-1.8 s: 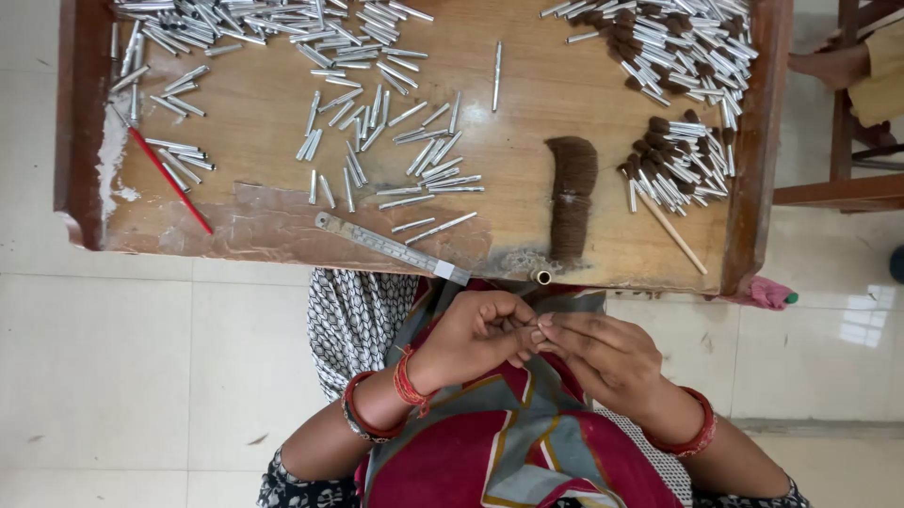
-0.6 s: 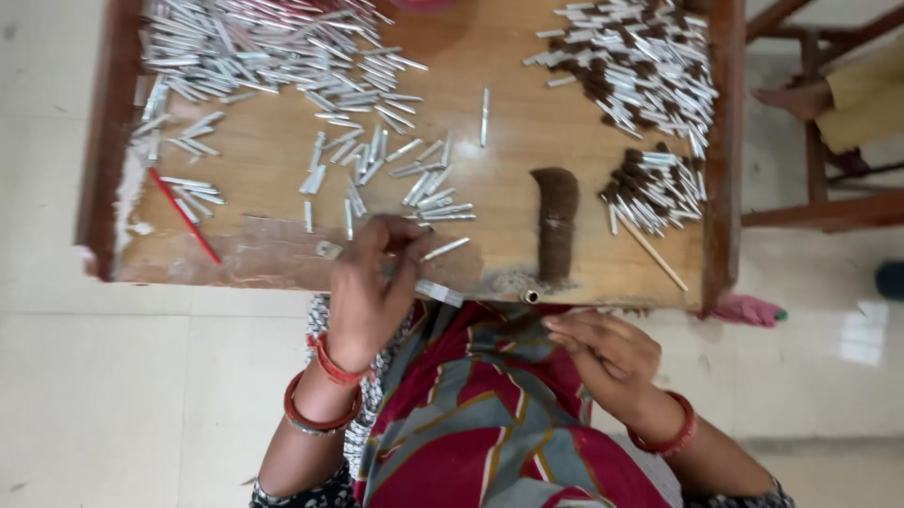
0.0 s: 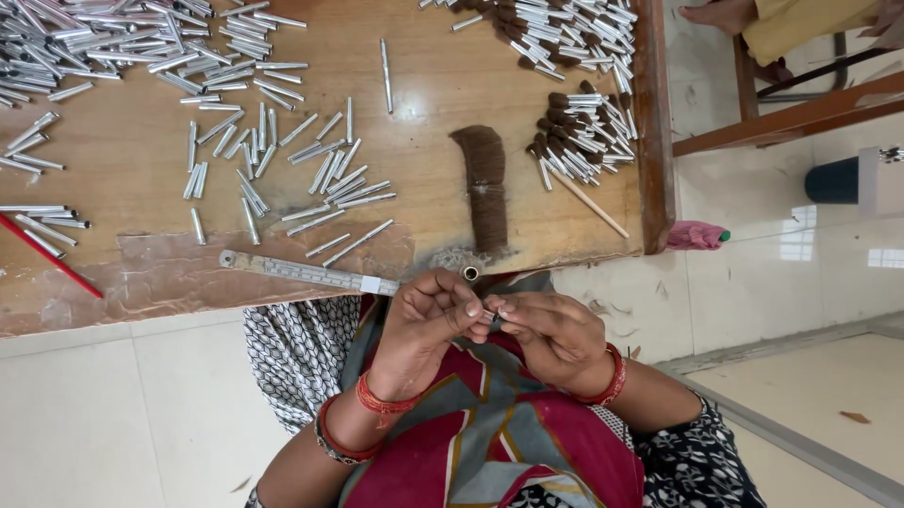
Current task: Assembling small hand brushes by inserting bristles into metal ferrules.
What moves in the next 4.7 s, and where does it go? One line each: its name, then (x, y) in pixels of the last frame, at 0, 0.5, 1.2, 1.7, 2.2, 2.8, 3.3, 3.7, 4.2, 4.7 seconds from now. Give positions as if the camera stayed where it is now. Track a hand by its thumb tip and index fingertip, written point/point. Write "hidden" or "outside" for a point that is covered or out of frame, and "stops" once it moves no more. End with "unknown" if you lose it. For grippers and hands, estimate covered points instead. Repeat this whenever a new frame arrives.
silver metal ferrule: (484, 316) (482, 321) (476, 304) (477, 305) (480, 308) (479, 299) (457, 283) (438, 260) (442, 263) (455, 268)
thin wooden stick: (589, 203) (589, 203) (589, 203) (589, 203) (589, 203) (589, 203) (589, 203) (600, 190) (496, 284) (495, 285)
silver ferrule with brown bristle tip: (544, 171) (544, 171) (544, 171) (544, 171) (544, 171) (544, 171) (544, 171) (536, 170) (519, 175) (519, 175)
left hand: (469, 305)/(469, 299) (467, 306)/(467, 304) (461, 299)/(458, 294) (462, 305)/(457, 295) (466, 305)/(464, 300) (462, 305)/(455, 295) (455, 289)/(452, 273) (431, 266)/(434, 252) (441, 269)/(437, 258) (455, 282)/(450, 265)
right hand: (511, 321)/(509, 310) (501, 323)/(498, 311) (504, 319)/(489, 298) (498, 336)/(500, 276) (508, 325)/(502, 301) (492, 332)/(495, 286) (566, 234)/(573, 219) (602, 215)/(603, 180) (545, 309)/(512, 283) (535, 307)/(511, 283)

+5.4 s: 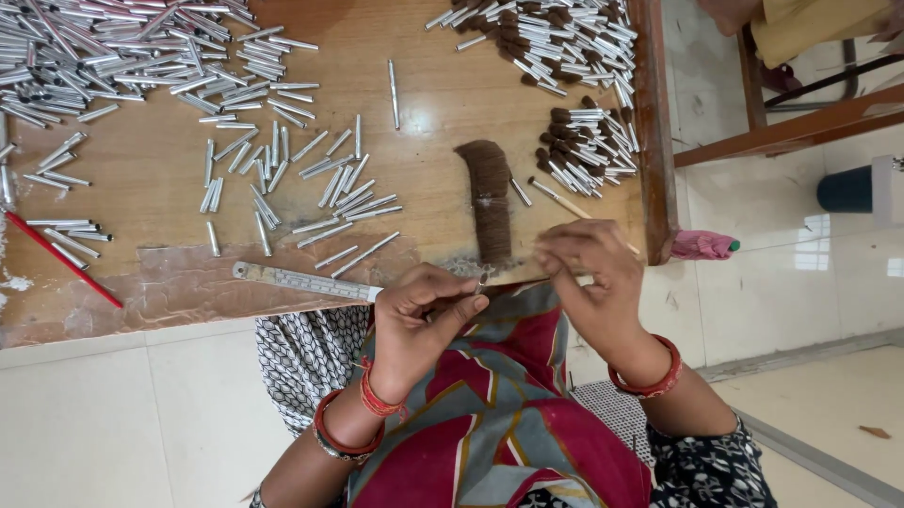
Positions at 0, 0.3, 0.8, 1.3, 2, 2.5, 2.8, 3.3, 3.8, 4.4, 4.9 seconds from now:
silver metal ferrule: (477, 288) (484, 297) (489, 298) (474, 332) (410, 311) (414, 319) (566, 181) hidden hidden hidden hidden
small tuft of brown bristles: hidden hidden hidden (468, 328) (400, 309) (402, 316) hidden hidden hidden hidden hidden
left hand: (478, 303)/(474, 286) (485, 315)/(481, 299) (488, 317)/(486, 303) (446, 349)/(451, 330) (367, 323)/(363, 295) (380, 326)/(360, 298) (441, 273)/(428, 223) (493, 246)/(506, 174) (493, 256)/(498, 147) (500, 254)/(500, 151) (475, 239)/(448, 163)
right hand: (542, 253)/(542, 245) (498, 302)/(498, 286) (497, 297)/(505, 290) (490, 343)/(484, 327) (435, 329)/(413, 310) (437, 334)/(417, 316) (567, 206)/(566, 184) (538, 280)/(510, 264) (516, 275)/(510, 263) (527, 287)/(516, 277) (526, 289)/(509, 265)

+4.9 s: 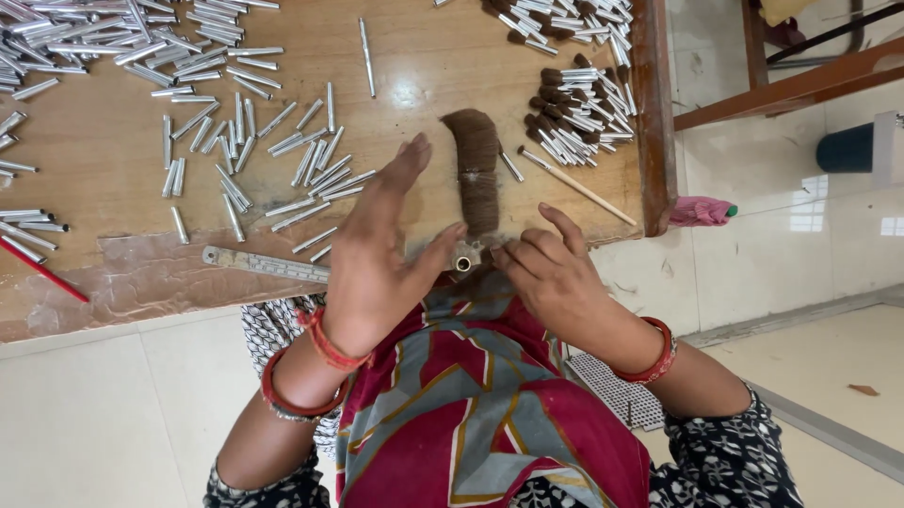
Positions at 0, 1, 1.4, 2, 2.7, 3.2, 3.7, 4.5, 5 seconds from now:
small tuft of brown bristles: (492, 250) (475, 315) (460, 308) (468, 262) (471, 278) (473, 259) stops
left hand: (456, 229)/(421, 146) (478, 321)/(479, 320) (456, 313)/(454, 313) (463, 281)/(470, 257) (463, 294)/(452, 242) (451, 291)/(422, 228) (444, 290)/(433, 262) (480, 284)/(460, 255) (464, 274)/(460, 255)
right hand: (516, 275)/(497, 250) (491, 335)/(484, 305) (506, 313)/(499, 302) (496, 276)/(487, 258) (484, 303)/(475, 269) (482, 274)/(478, 251) (483, 279)/(476, 254) (494, 277)/(474, 247) (492, 284)/(478, 246)

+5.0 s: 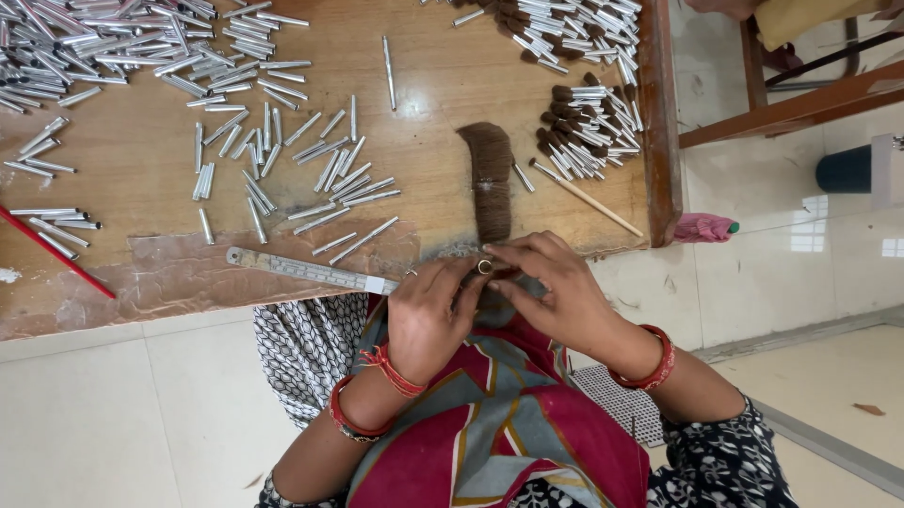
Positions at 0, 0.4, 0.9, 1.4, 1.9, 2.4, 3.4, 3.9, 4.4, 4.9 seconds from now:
silver metal ferrule: (257, 219) (257, 219) (257, 219) (257, 219) (257, 219) (257, 219) (378, 244) (492, 330) (488, 320) (486, 312)
small tuft of brown bristles: (484, 264) (479, 265) (500, 301) (496, 327) (500, 331) (482, 335) (494, 324) (500, 331) (495, 323) (495, 318)
left hand: (476, 279)/(473, 260) (475, 281)/(471, 264) (492, 325)/(495, 309) (487, 330)/(496, 330) (479, 332)/(478, 327) (481, 341)/(486, 343) (380, 260)/(370, 233) (472, 316)/(472, 308) (471, 314)/(469, 304) (470, 313)/(465, 301)
right hand: (502, 290)/(490, 252) (487, 278)/(481, 259) (516, 305)/(512, 295) (515, 332)/(507, 322) (511, 334)/(497, 306) (503, 340)/(487, 325) (525, 324)/(508, 315) (512, 336)/(510, 326) (504, 329)/(498, 315) (503, 326)/(493, 303)

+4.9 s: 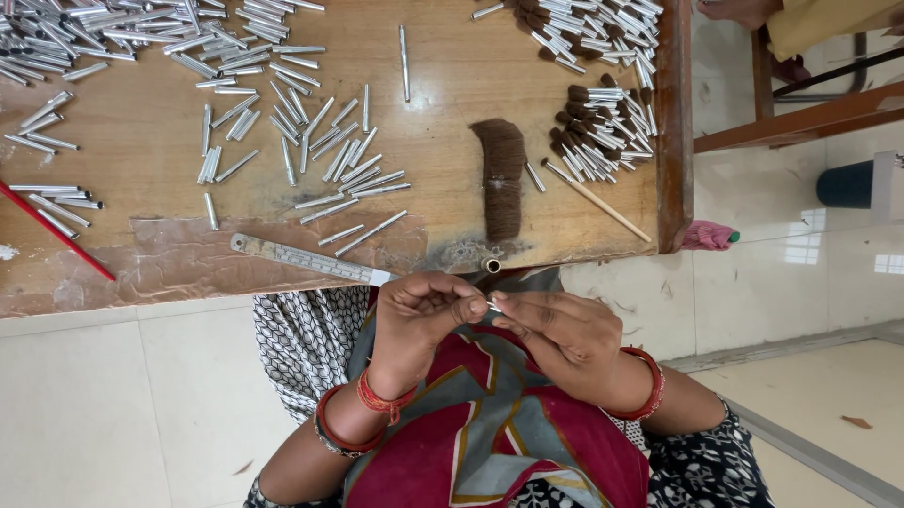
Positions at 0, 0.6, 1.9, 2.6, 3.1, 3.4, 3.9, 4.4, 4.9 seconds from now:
silver metal ferrule: (490, 305) (483, 303) (483, 300) (441, 250) (458, 256) (461, 256) (490, 279) (491, 282) (496, 286)
thin wooden stick: (597, 202) (597, 202) (597, 202) (555, 258) (512, 280) (515, 278) (597, 209) stops
left hand: (475, 305)/(470, 293) (471, 307)/(465, 290) (479, 308)/(476, 284) (438, 256)/(435, 243) (454, 265)/(449, 254) (459, 269)/(452, 252) (490, 295)/(486, 275) (492, 297)/(489, 285) (490, 300)/(493, 284)
right hand: (509, 319)/(501, 295) (517, 333)/(519, 286) (496, 318)/(501, 294) (570, 271)/(569, 258) (543, 303)/(531, 284) (547, 293)/(537, 276) (519, 277)/(520, 256) (498, 290)/(505, 280) (504, 283)/(512, 280)

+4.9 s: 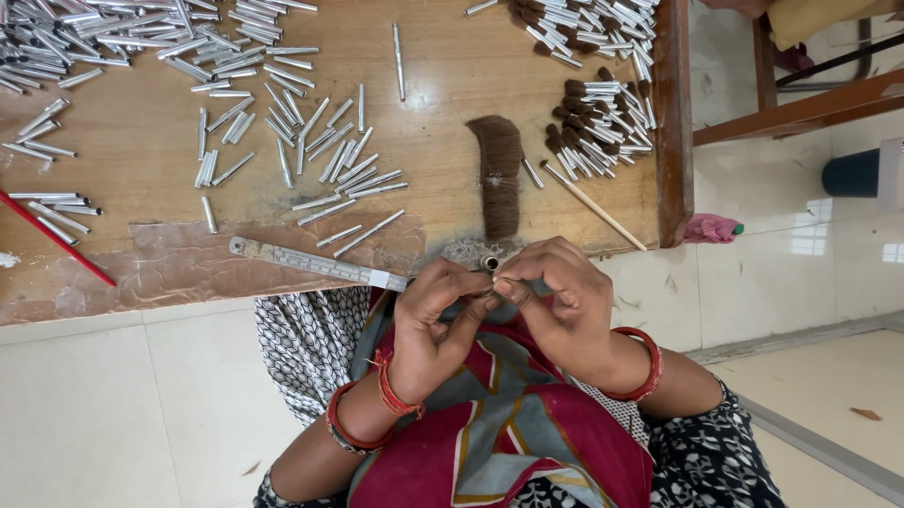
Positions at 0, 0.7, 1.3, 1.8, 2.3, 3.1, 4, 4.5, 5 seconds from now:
silver metal ferrule: (493, 286) (465, 309) (414, 294) (410, 295) (555, 184) hidden hidden hidden hidden
small tuft of brown bristles: hidden (459, 307) (403, 291) (399, 291) hidden hidden hidden hidden hidden
small tuft of brown bristles: hidden hidden hidden hidden hidden hidden (518, 260) (514, 254) (509, 295)
left hand: (487, 300)/(490, 285) (458, 343)/(460, 327) (359, 302)/(355, 283) (357, 302)/(358, 280) (439, 274)/(429, 236) (504, 231)/(519, 141) (506, 235)/(513, 127) (441, 236)/(416, 182) (503, 314)/(508, 291)
right hand: (500, 284)/(508, 280) (473, 318)/(473, 306) (440, 306)/(417, 291) (435, 309)/(411, 296) (559, 219)/(554, 197) (549, 275)/(524, 256) (532, 276)/(519, 264) (533, 278)/(515, 253) (535, 309)/(527, 292)

